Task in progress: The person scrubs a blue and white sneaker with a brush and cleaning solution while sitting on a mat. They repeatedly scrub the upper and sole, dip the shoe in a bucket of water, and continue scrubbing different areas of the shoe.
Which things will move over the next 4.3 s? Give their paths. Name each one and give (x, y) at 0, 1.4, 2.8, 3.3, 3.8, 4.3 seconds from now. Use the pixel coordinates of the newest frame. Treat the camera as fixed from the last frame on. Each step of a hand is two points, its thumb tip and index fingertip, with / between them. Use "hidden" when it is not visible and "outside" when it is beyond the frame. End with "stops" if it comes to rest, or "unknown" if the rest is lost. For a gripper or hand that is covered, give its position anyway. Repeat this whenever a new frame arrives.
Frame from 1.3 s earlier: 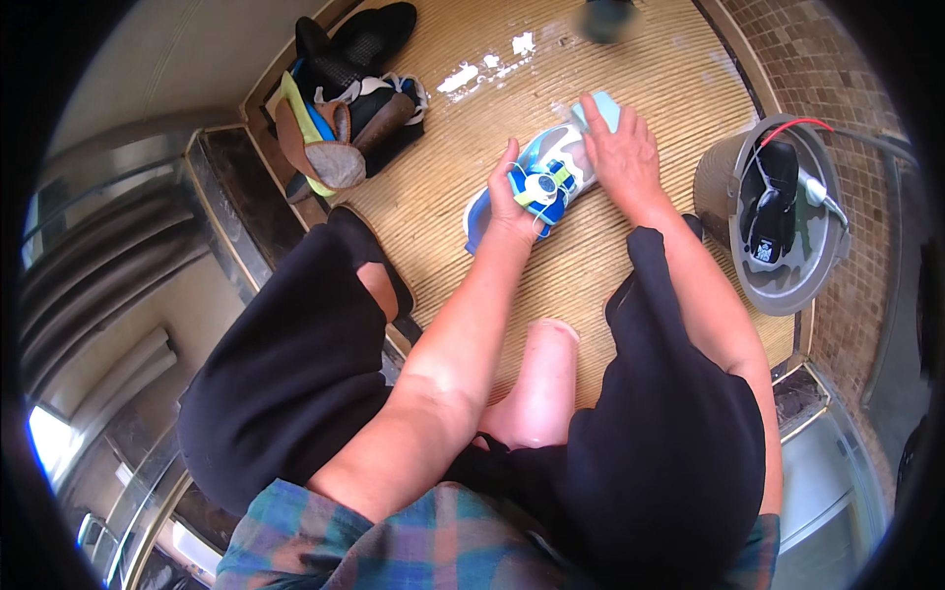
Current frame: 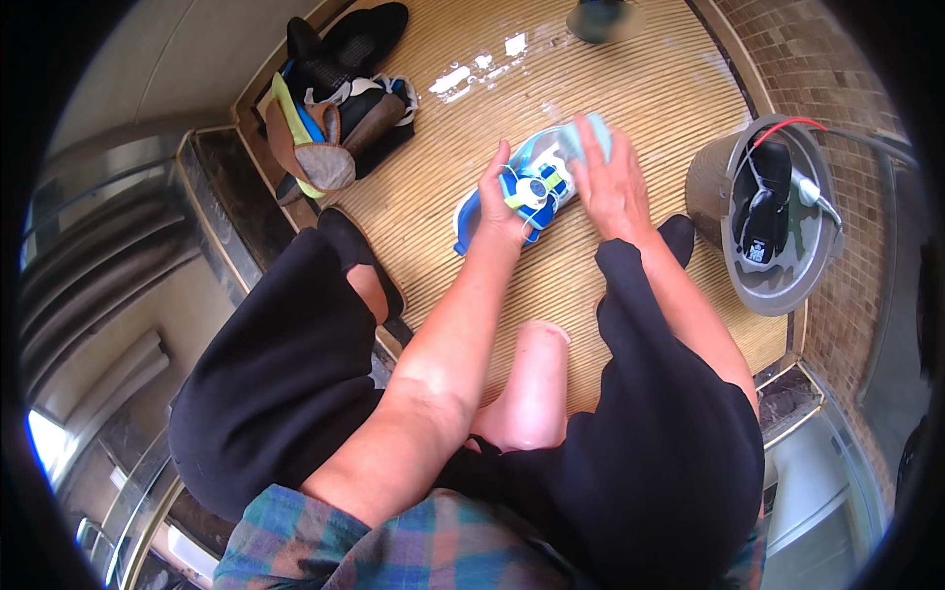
light blue scrub brush: (589, 139) (620, 134) (584, 175) (555, 156) (536, 144) (622, 128)
left hand: (502, 140)/(552, 142) (507, 135)/(559, 138) (494, 137)/(554, 140) (500, 138)/(558, 139) (502, 139)/(552, 139) (483, 146)/(540, 146)
right hand: (574, 167)/(574, 121) (613, 155)/(603, 118) (589, 189)/(578, 155) (563, 173)/(545, 136) (548, 161)/(528, 128) (614, 134)/(628, 104)

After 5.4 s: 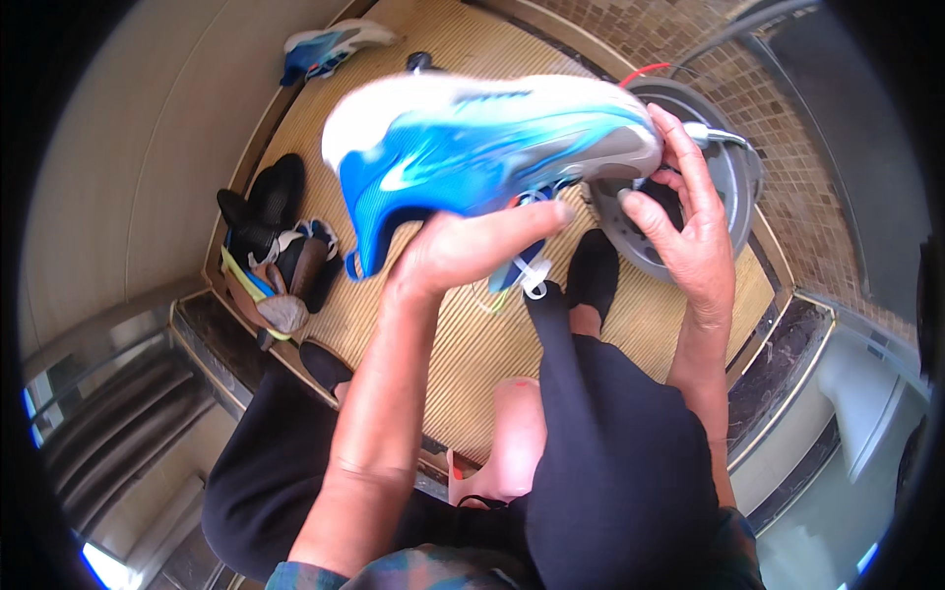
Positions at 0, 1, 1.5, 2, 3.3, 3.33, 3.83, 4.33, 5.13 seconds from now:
blue and white sneaker: (487, 152) (661, 162) (652, 146) (672, 101) (419, 222) (420, 223) (424, 236) stops
light blue scrub brush: hidden (516, 201) (516, 201) hidden (500, 194) (492, 194) (510, 206) stops
left hand: (571, 209)/(566, 150) (677, 226)/(682, 194) (677, 202)/(670, 178) (715, 118)/(696, 108) (374, 242)/(409, 217) (377, 238)/(410, 215) (377, 224)/(420, 196) (366, 225)/(422, 187) (373, 206)/(426, 180)
right hand: (638, 181)/(665, 113) (702, 203)/(710, 191) (692, 188)/(704, 167) (710, 167)/(742, 159) (519, 208)/(485, 183) (521, 203)/(486, 180) (482, 196)/(463, 168) (486, 210)/(458, 173) (493, 211)/(462, 170)

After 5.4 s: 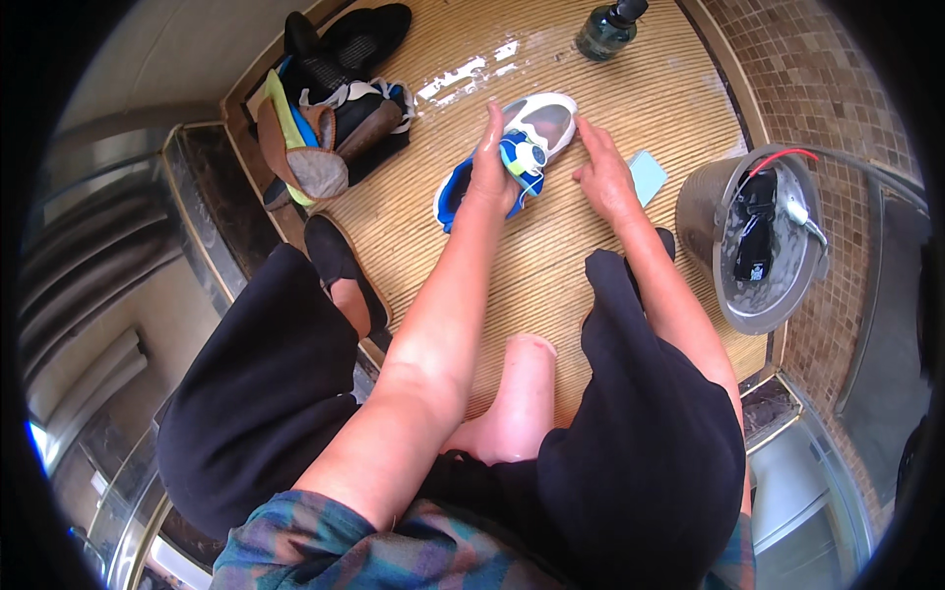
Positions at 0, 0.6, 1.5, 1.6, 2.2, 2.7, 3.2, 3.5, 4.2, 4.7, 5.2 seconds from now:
light blue scrub brush: (641, 180) (625, 182) (560, 146) (560, 139) (562, 131) (575, 127) (586, 114) (557, 134) (583, 101) stops
left hand: (486, 99)/(539, 105) (528, 121)/(542, 112) (536, 121)/(551, 117) (536, 118)/(548, 115) (521, 110)/(543, 112) (523, 107)/(547, 110) (517, 106)/(544, 108) (517, 107)/(544, 109) (511, 102)/(546, 111) stops
right hand: (593, 161)/(579, 114) (620, 164)/(644, 125) (564, 179)/(554, 129) (567, 167)/(557, 118) (560, 165)/(555, 119) (573, 152)/(577, 107) (580, 144)/(586, 99) (559, 167)/(557, 116) (578, 127)/(582, 85) (576, 126)/(573, 84) (574, 131)/(568, 91)

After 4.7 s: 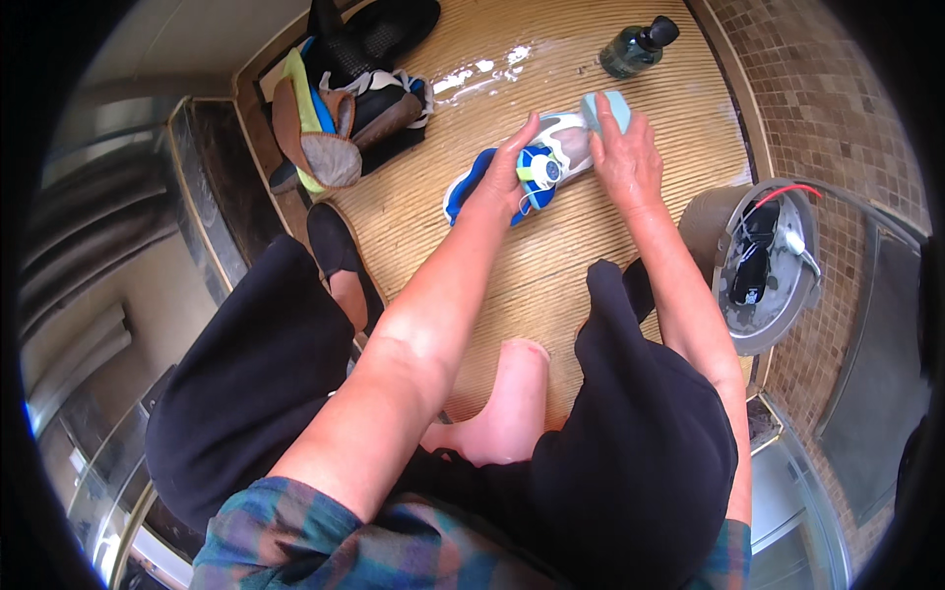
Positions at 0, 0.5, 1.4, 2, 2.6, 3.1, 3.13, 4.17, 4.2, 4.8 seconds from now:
light blue scrub brush: (605, 117) (604, 120) (605, 127) (596, 144) (620, 130) (648, 152) (648, 154) (606, 126) (607, 129) (638, 167)
left hand: (531, 110)/(567, 123) (529, 108)/(572, 128) (525, 106)/(573, 129) (532, 110)/(574, 132) (516, 102)/(577, 129) (506, 104)/(575, 127) (502, 103)/(576, 125) (521, 108)/(573, 127) (520, 108)/(573, 126) (565, 170)/(572, 149)
right hand: (593, 141)/(596, 100) (591, 145)/(591, 105) (589, 153)/(593, 112) (585, 166)/(585, 123) (605, 154)/(611, 111) (633, 165)/(647, 130) (635, 169)/(650, 134) (597, 149)/(595, 107) (597, 151)/(596, 110) (620, 176)/(643, 137)

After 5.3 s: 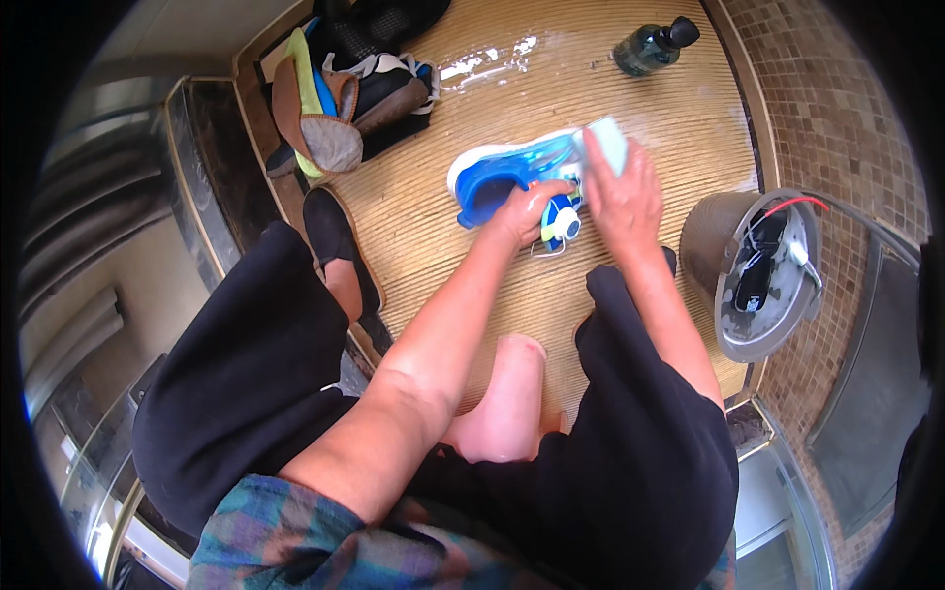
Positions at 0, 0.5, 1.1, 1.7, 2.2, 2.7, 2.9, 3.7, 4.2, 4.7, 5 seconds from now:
light blue scrub brush: (604, 147) (619, 139) (605, 145) (595, 150) (589, 149) (599, 147) (604, 137) (615, 139) (629, 152) stops
left hand: (571, 182)/(576, 178) (570, 177)/(570, 170) (568, 184)/(570, 176) (567, 177)/(570, 169) (578, 182)/(580, 172) (579, 175)/(576, 162) (578, 176)/(575, 165) (578, 154)/(582, 158) (535, 102)/(591, 137) stops
right hand: (597, 167)/(597, 127) (605, 163)/(602, 123) (600, 168)/(597, 127) (585, 179)/(580, 136) (582, 180)/(579, 134) (587, 173)/(585, 132) (596, 166)/(589, 126) (602, 160)/(609, 120) (616, 175)/(611, 134) (611, 177)/(608, 137) (621, 179)/(616, 137)

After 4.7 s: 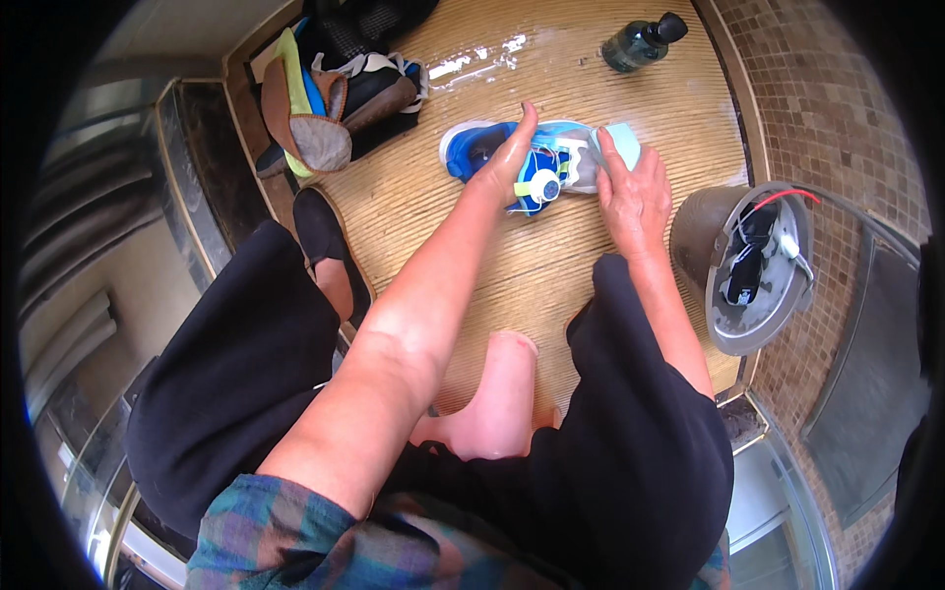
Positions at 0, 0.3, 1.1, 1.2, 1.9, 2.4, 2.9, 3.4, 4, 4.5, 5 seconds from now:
light blue scrub brush: (616, 149) (622, 151) (603, 142) (584, 142) (619, 141) (615, 142) (612, 136) (614, 138) (636, 160) (619, 129) (643, 150)
left hand: (528, 98)/(578, 136) (530, 101)/(578, 135) (554, 128)/(565, 145) (555, 134)/(565, 149) (544, 119)/(578, 143) (539, 110)/(576, 139) (538, 113)/(578, 139) (538, 115)/(572, 143) (536, 125)/(577, 152) (538, 109)/(579, 141) (509, 101)/(585, 127)
right hand: (602, 174)/(600, 134) (613, 175)/(608, 133) (590, 167)/(592, 124) (584, 167)/(580, 126) (607, 158)/(613, 120) (599, 156)/(604, 118) (595, 154)/(601, 117) (595, 155)/(602, 117) (634, 157)/(657, 131) (604, 144)/(613, 108) (643, 147)/(667, 123)

